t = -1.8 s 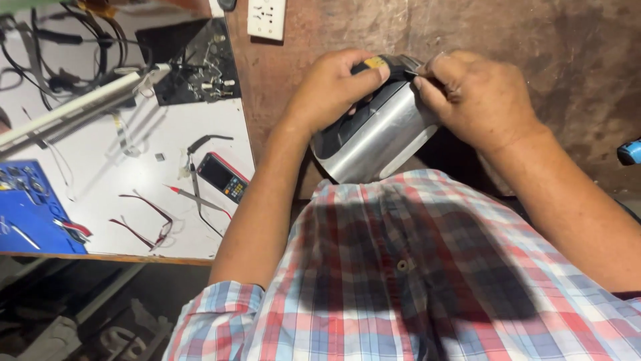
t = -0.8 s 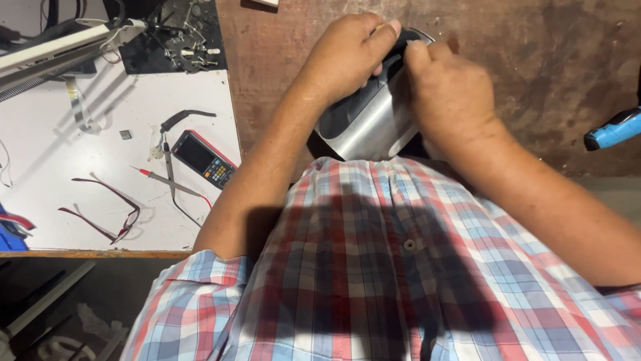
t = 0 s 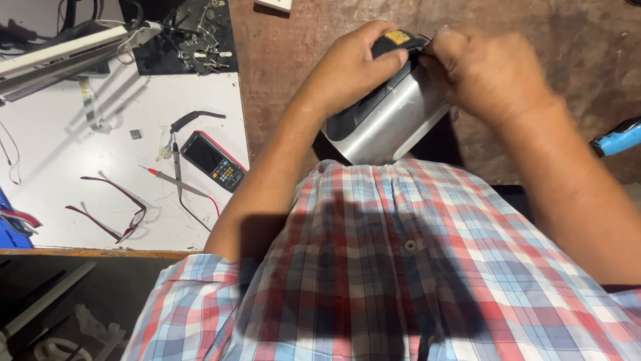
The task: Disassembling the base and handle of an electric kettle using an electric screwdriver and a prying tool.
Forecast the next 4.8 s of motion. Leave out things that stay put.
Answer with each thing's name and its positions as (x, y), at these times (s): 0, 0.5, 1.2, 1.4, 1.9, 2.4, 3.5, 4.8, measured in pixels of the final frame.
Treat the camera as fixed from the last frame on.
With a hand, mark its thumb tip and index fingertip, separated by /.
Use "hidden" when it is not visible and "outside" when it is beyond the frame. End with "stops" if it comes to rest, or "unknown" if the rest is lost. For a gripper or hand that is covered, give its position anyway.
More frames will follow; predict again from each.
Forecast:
small flat metal prying tool: (425, 42) (413, 107) (413, 62) (416, 59) (416, 59) (421, 61) (414, 85) (408, 113)
left hand: (402, 53)/(398, 44) (391, 51)/(391, 38) (388, 36)/(400, 33) (389, 35)/(399, 30) (396, 40)/(398, 27) (400, 47)/(398, 30) (407, 62)/(413, 41) (399, 102)/(410, 61)
right hand: (431, 58)/(444, 59) (421, 112)/(435, 118) (418, 64)/(408, 74) (422, 61)/(411, 70) (420, 61)/(413, 73) (418, 58)/(416, 74) (415, 85)/(414, 107) (408, 113)/(405, 135)

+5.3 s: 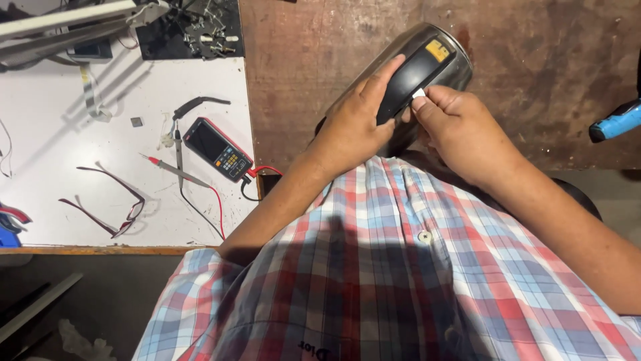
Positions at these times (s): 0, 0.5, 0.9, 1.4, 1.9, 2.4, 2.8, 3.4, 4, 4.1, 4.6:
steel electric kettle with black handle: (399, 95) (392, 96) (391, 96) (392, 92) (389, 93) (390, 88) (385, 78) (378, 71) (383, 76) (383, 77) (391, 80)
small flat metal prying tool: (419, 95) (408, 109) (418, 103) (423, 94) (416, 100) (412, 87) (411, 50) (398, 27) (410, 38) (408, 40) (414, 43)
left hand: (393, 120)/(399, 56) (397, 126)/(397, 65) (393, 128)/(399, 66) (390, 125)/(396, 62) (389, 128)/(397, 63) (391, 107)/(391, 53) (377, 56)/(376, 34) (361, 27)/(371, 22) (374, 40)/(378, 27) (375, 44)/(378, 28) (386, 57)/(375, 31)
right hand: (414, 97)/(408, 122) (413, 110)/(402, 127) (418, 108)/(407, 127) (421, 102)/(414, 123) (417, 105)/(414, 125) (411, 91)/(405, 111) (416, 49)/(398, 68) (403, 34)/(389, 47) (417, 39)/(411, 56) (418, 39)/(413, 57) (411, 51)/(403, 63)

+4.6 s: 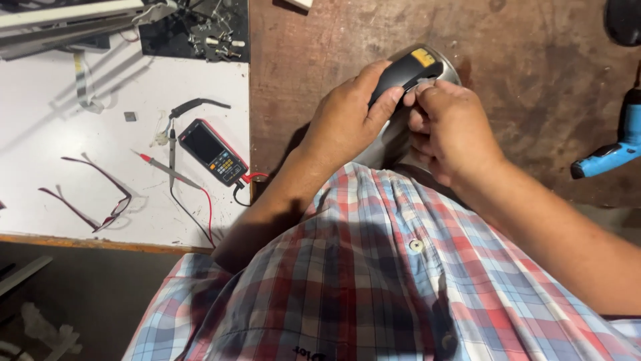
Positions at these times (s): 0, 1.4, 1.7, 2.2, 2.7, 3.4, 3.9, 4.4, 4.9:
steel electric kettle with black handle: (397, 112) (434, 110) (432, 110) (432, 111) (425, 117) (423, 116) (427, 117) (428, 121) (428, 122)
small flat metal prying tool: (423, 82) (477, 76) (477, 73) (462, 67) hidden hidden (438, 57) (444, 60) (436, 59)
left hand: (394, 92)/(385, 62) (447, 37)/(432, 70) (445, 36)/(440, 68) (442, 40)/(434, 71) (423, 37)/(425, 64) (410, 42)/(415, 75) (416, 37)/(418, 59) (412, 84)/(403, 72) (403, 87)/(398, 77)
right hand: (420, 90)/(410, 100) (483, 83)/(492, 88) (481, 81)/(492, 85) (468, 79)/(480, 73) (450, 58)/(458, 58) (438, 60)/(452, 55) (446, 64)/(455, 55) (446, 64)/(456, 57) (430, 58)/(448, 59)

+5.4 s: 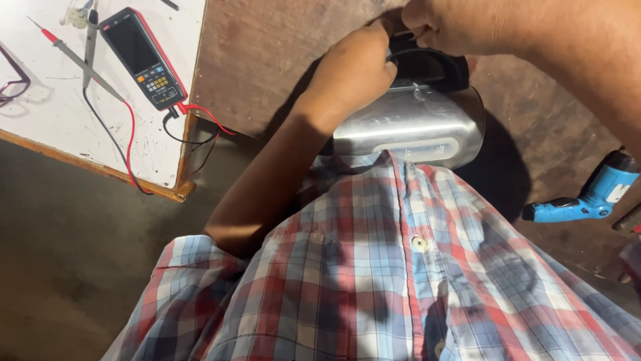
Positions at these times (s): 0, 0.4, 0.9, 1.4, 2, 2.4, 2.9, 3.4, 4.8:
steel electric kettle with black handle: (406, 114) (399, 106) (410, 106) (368, 89) (375, 116) (375, 114) (369, 114) (360, 115) (376, 111)
small flat metal prying tool: (432, 36) (425, 32) (462, 32) (410, 122) (412, 143) (408, 142) (414, 136) hidden (425, 101)
left hand: (385, 65)/(389, 45) (361, 79)/(363, 53) (377, 88)/(361, 79) (444, 36)/(414, 35) (439, 55)/(402, 54) (443, 52)/(403, 56) (440, 57)/(403, 64) (435, 59)/(399, 67) (436, 62)/(397, 69)
right hand: (422, 34)/(437, 42) (433, 40)/(446, 32) (463, 42)/(471, 41) (414, 127)/(415, 140) (414, 150)/(409, 172) (409, 148)/(404, 165) (408, 145)/(404, 156) (411, 153)/(410, 162) (425, 111)/(435, 128)

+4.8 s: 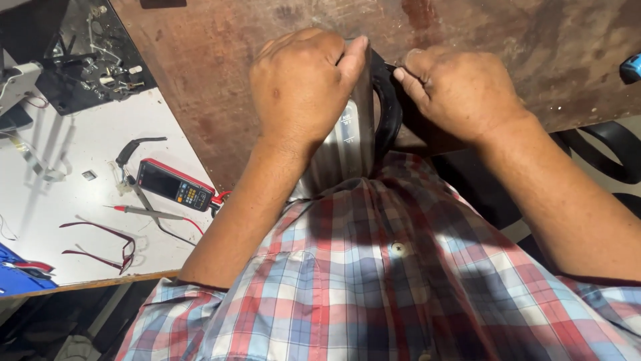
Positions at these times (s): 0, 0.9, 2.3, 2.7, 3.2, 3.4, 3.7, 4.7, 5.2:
steel electric kettle with black handle: (339, 124) (340, 127) (336, 126) (338, 124) (337, 124) (336, 124) (335, 125) (336, 122) (315, 127)
small flat metal prying tool: (394, 65) (407, 101) (407, 92) (399, 71) (397, 74) (394, 70) (393, 70) (390, 67) (400, 107)
left hand: (361, 42)/(330, 76) (362, 44)/(331, 77) (362, 42)/(332, 72) (361, 40)/(332, 72) (360, 42)/(330, 73) (359, 43)/(329, 76) (356, 44)/(331, 71) (342, 44)/(318, 77) (306, 127)/(299, 159)
right hand: (400, 75)/(424, 82) (409, 107)/(423, 128) (414, 99)/(438, 108) (404, 85)/(425, 89) (404, 84)/(422, 82) (403, 85)/(420, 79) (398, 86)/(415, 85) (387, 74)/(410, 73) (390, 121)/(402, 91)

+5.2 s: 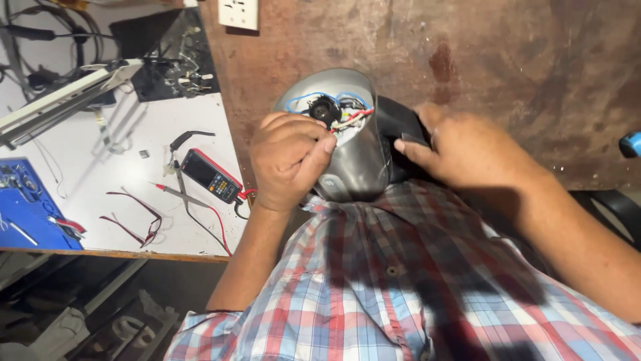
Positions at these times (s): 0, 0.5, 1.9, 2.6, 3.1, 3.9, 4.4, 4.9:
steel electric kettle with black handle: (339, 136) (322, 134) (353, 125) (307, 166) (295, 168) (284, 188) (342, 135) (373, 131)
small flat metal prying tool: (411, 139) (380, 155) hidden hidden hidden (247, 200) (342, 110) (418, 99)
left hand: (331, 134)/(321, 160) (290, 136)/(270, 111) (306, 195)/(285, 156) (259, 215)/(246, 185) (252, 214)/(244, 184) (239, 214)/(233, 181) (296, 183)/(281, 153) (383, 130)/(359, 98)
right hand: (400, 148)/(415, 127) (362, 166)/(397, 145) (383, 180)/(347, 167) (331, 238)/(293, 208) (325, 220)/(252, 195) (269, 213)/(278, 203) (341, 126)/(315, 132) (429, 99)/(449, 113)

